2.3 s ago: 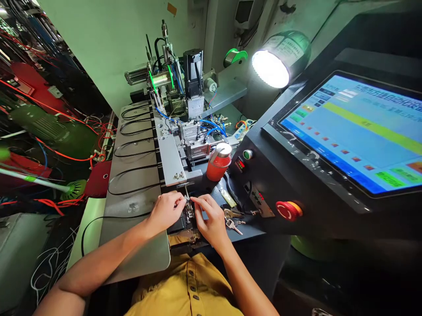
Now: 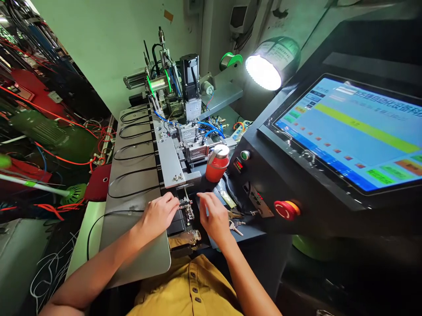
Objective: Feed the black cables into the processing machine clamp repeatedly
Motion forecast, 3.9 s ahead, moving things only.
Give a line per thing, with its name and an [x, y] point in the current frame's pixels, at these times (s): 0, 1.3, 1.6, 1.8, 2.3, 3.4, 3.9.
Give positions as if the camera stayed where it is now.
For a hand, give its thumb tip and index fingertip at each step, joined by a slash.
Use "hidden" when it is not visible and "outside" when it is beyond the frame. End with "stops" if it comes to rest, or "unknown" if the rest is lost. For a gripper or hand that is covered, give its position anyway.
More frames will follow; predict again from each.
black cable: [96, 222] hidden hidden [96, 225] [111, 219] [108, 215] [103, 215]
right hand: [203, 202]/[196, 197] [218, 218]/[212, 213] [214, 219]/[207, 215] [206, 216]/[201, 216] [199, 212]/[198, 219] [201, 202]/[201, 211] [191, 197]/[195, 206]

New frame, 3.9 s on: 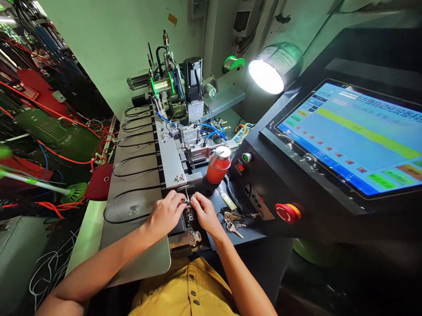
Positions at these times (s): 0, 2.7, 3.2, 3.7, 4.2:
black cable: [104, 213] [110, 189] stops
black cable: hidden [83, 259] [96, 222] [103, 221] [101, 224]
left hand: [184, 203]/[185, 204] [89, 215]/[88, 216] [153, 219]/[163, 216] [196, 220]/[197, 224] [196, 215]/[194, 225]

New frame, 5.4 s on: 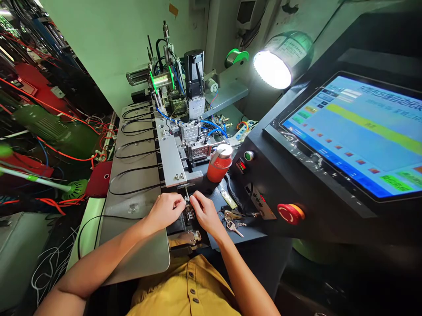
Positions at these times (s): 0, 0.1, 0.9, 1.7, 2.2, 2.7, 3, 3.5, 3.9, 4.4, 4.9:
black cable: [90, 220] [90, 220] [94, 217] [100, 205] [103, 210] [106, 215] [108, 219] [117, 218] [111, 217] stops
left hand: [183, 201]/[181, 211] [183, 202]/[182, 208] [180, 206]/[182, 206] [114, 198]/[113, 206] unknown
right hand: [191, 197]/[195, 207] [191, 196]/[196, 207] [198, 206]/[189, 202] [241, 221]/[233, 216] [230, 216]/[221, 212] [227, 217]/[218, 212] [204, 216]/[201, 215] [205, 216]/[202, 220] [211, 211]/[206, 214] [215, 207]/[211, 214] [205, 204]/[204, 213]

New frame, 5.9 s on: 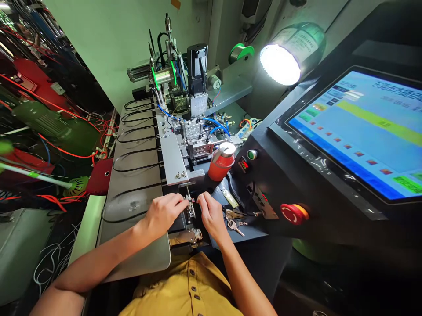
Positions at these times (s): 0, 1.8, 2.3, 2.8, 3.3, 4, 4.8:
black cable: [103, 214] [109, 187] stops
black cable: hidden [90, 211] [88, 218] [105, 212] [100, 223] [99, 223] [97, 225]
left hand: [181, 203]/[187, 203] [92, 171]/[98, 173] [190, 209]/[195, 211] [195, 236]/[195, 242] [195, 210]/[195, 217] [185, 200]/[184, 208] [185, 199]/[184, 207]

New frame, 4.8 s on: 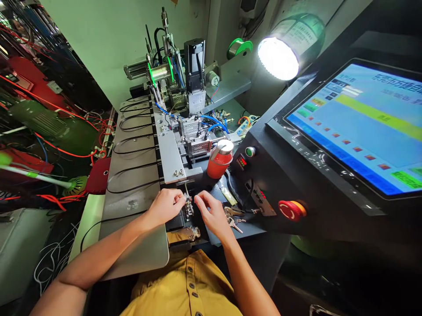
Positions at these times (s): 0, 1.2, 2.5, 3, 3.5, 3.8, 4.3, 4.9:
black cable: [94, 225] [99, 218] [98, 200] [84, 203] [60, 208] [105, 216] [115, 214] [105, 213]
left hand: [183, 198]/[183, 206] [181, 204]/[187, 203] [104, 198]/[106, 203] unknown
right hand: [196, 197]/[197, 207] [192, 194]/[193, 204] [238, 223]/[232, 216] [223, 218]/[215, 211] [216, 214]/[209, 209] [202, 211]/[200, 212] [203, 213]/[200, 218] [216, 204]/[211, 208]

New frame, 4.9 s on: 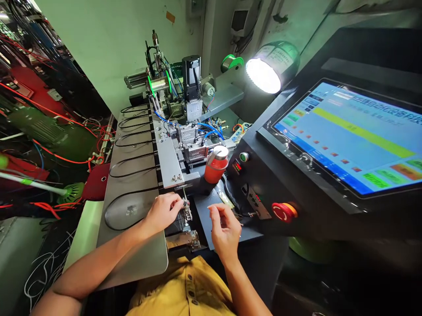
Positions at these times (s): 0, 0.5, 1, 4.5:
right hand: [213, 208]/[208, 212] [194, 199]/[195, 209] [189, 197]/[193, 207] unknown

